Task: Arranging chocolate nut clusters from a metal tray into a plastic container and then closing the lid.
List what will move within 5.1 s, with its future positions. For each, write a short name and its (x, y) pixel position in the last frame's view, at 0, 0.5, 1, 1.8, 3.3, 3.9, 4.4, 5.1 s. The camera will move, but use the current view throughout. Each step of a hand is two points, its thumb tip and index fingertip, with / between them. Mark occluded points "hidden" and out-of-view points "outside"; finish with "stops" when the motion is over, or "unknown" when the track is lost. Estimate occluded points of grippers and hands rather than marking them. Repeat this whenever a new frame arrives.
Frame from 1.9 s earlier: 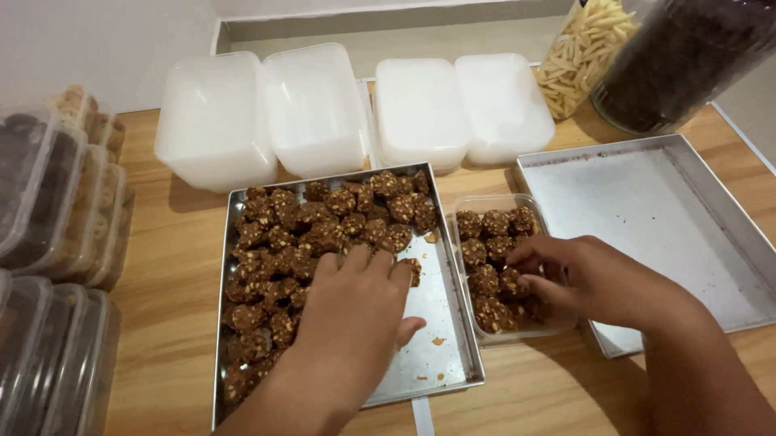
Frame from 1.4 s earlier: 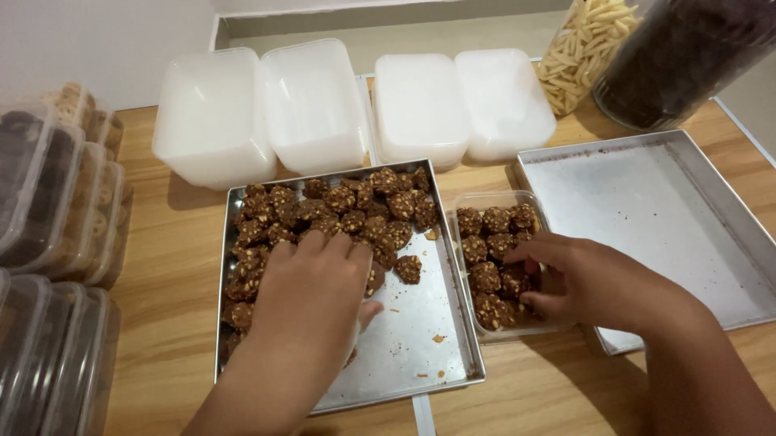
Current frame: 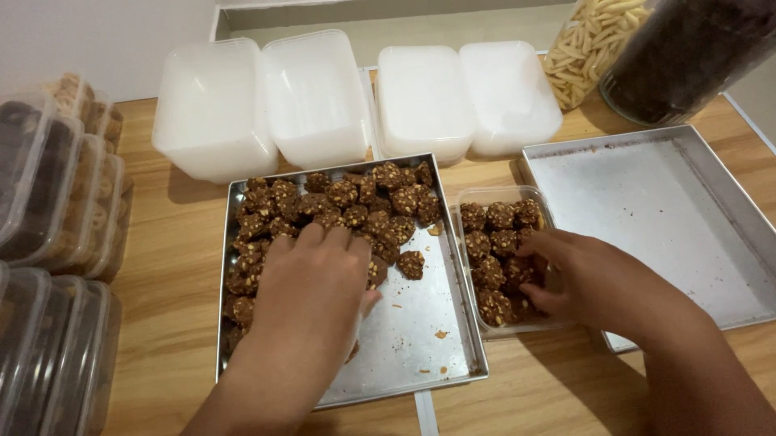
left hand: (377, 296)/(356, 264) (381, 298)/(357, 265) (369, 291)/(363, 263) (354, 281)/(369, 263) (487, 357)/(480, 327) (489, 358)/(480, 328) (487, 359)/(479, 326) (373, 294)/(392, 257)
right hand: (527, 293)/(522, 261) (520, 296)/(523, 268) (523, 292)/(518, 265) (547, 240)/(540, 227) (552, 291)/(548, 257) (553, 287)/(547, 257) (554, 286)/(546, 264) (536, 261)/(534, 240)

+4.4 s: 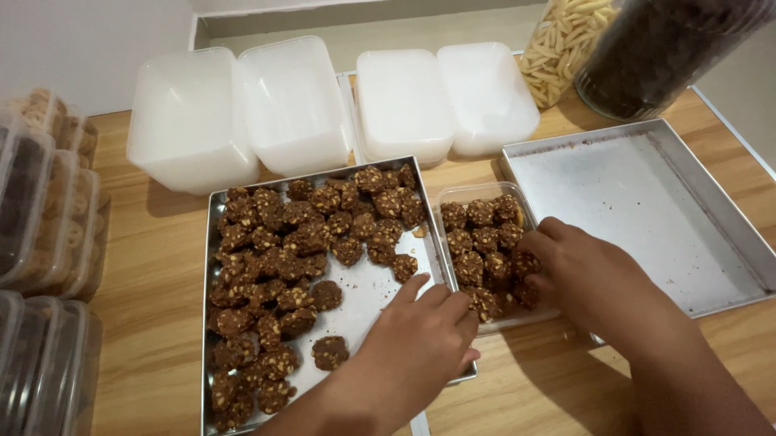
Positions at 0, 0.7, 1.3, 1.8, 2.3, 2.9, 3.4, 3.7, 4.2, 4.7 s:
chocolate nut cluster: (404, 268) (404, 268) (404, 268) hidden hidden hidden hidden hidden (485, 273) (534, 284)
chocolate nut cluster: (381, 251) hidden hidden (464, 270) (506, 296) (505, 301) (507, 300) stops
left hand: (474, 355)/(465, 323) (359, 296)/(376, 258) (372, 264)/(378, 254) (460, 281)/(449, 275) (423, 274)/(411, 254) (381, 298)/(409, 257) (362, 312)/(401, 274) (362, 308)/(395, 277) (462, 296)/(482, 264) (478, 346)/(466, 327)
right hand: (536, 279)/(528, 258) (517, 255)/(515, 234) (508, 245)/(505, 239) (491, 289)/(480, 271) (517, 292)/(518, 282) (516, 298)/(531, 307) (511, 294)/(547, 300) (510, 277)/(535, 282) (479, 295)/(482, 271) (557, 296)/(532, 277)

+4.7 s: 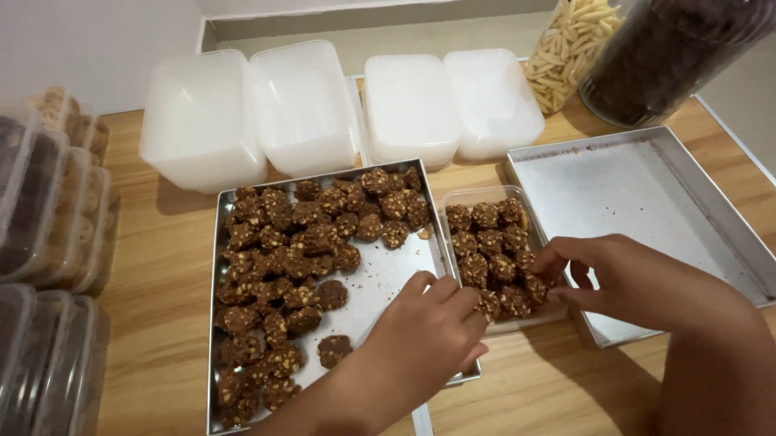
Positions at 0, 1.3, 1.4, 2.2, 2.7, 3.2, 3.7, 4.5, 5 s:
clear plastic lid: (493, 97) (493, 97) (493, 97) (493, 97) (488, 94) (497, 90) (513, 105) (499, 235) (505, 249)
left hand: (481, 347)/(469, 328) (478, 350)/(465, 336) (477, 353)/(465, 336) (482, 354)/(471, 331) (479, 353)/(469, 333) (461, 357)/(461, 346) (465, 355)/(464, 345) (461, 354)/(461, 347) (459, 350)/(461, 346)
right hand: (559, 299)/(535, 280) (541, 258)/(588, 277) (552, 264)/(551, 267) (502, 145)/(500, 134) (500, 132)/(504, 128) (521, 131)/(523, 121) (534, 178)/(539, 174) (522, 305)/(523, 299) (518, 325)/(512, 321)

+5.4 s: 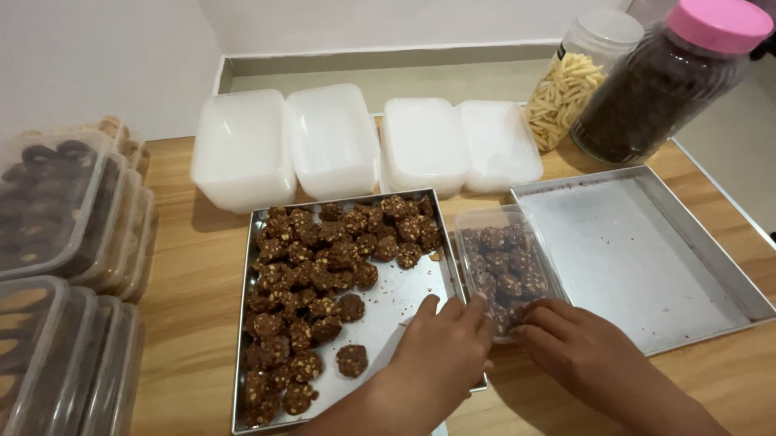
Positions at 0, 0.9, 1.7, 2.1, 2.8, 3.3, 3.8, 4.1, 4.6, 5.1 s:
clear plastic lid: (508, 270) (516, 273) (514, 274) (524, 277) (530, 279) (525, 277) (517, 281) stops
left hand: (485, 365)/(488, 318) (501, 339)/(489, 312) (545, 299)/(494, 232) (568, 301)/(525, 225) (578, 302)/(529, 226) (534, 283)/(494, 202) (495, 348)/(479, 223) (483, 311)/(467, 220) (474, 296)/(457, 228) (474, 306)/(454, 235)
right hand: (522, 342)/(518, 337) (538, 247)/(526, 241) (549, 317)/(530, 239) (551, 326)/(531, 240) (557, 341)/(535, 241) (556, 341)/(535, 242) (553, 336)/(525, 239) (549, 339)/(524, 240) (542, 319)/(523, 240) (537, 295)/(522, 244)

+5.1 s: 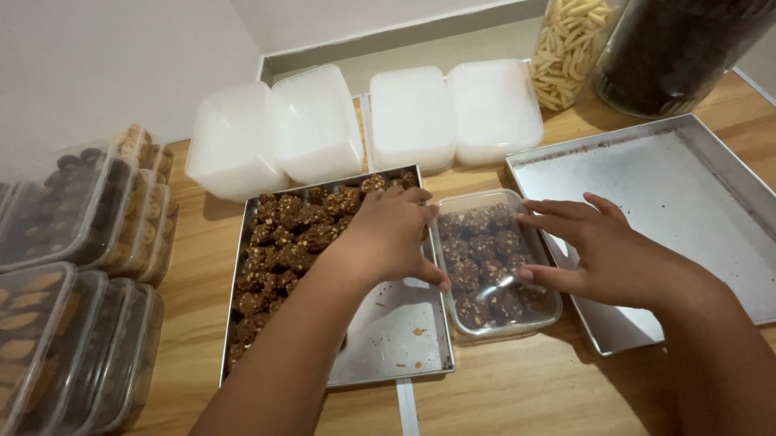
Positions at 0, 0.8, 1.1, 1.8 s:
clear plastic container of chocolate clusters: (495, 265) (496, 267) (496, 267) (510, 282)
clear plastic lid: (495, 260) (496, 262) (496, 263) (512, 277)
left hand: (450, 289)/(437, 214) (463, 330)/(438, 226) (462, 332)/(436, 252) (496, 351)/(473, 214)
right hand: (520, 277)/(513, 221) (522, 286)/(513, 221) (523, 289)/(513, 219) (528, 248)/(519, 224)

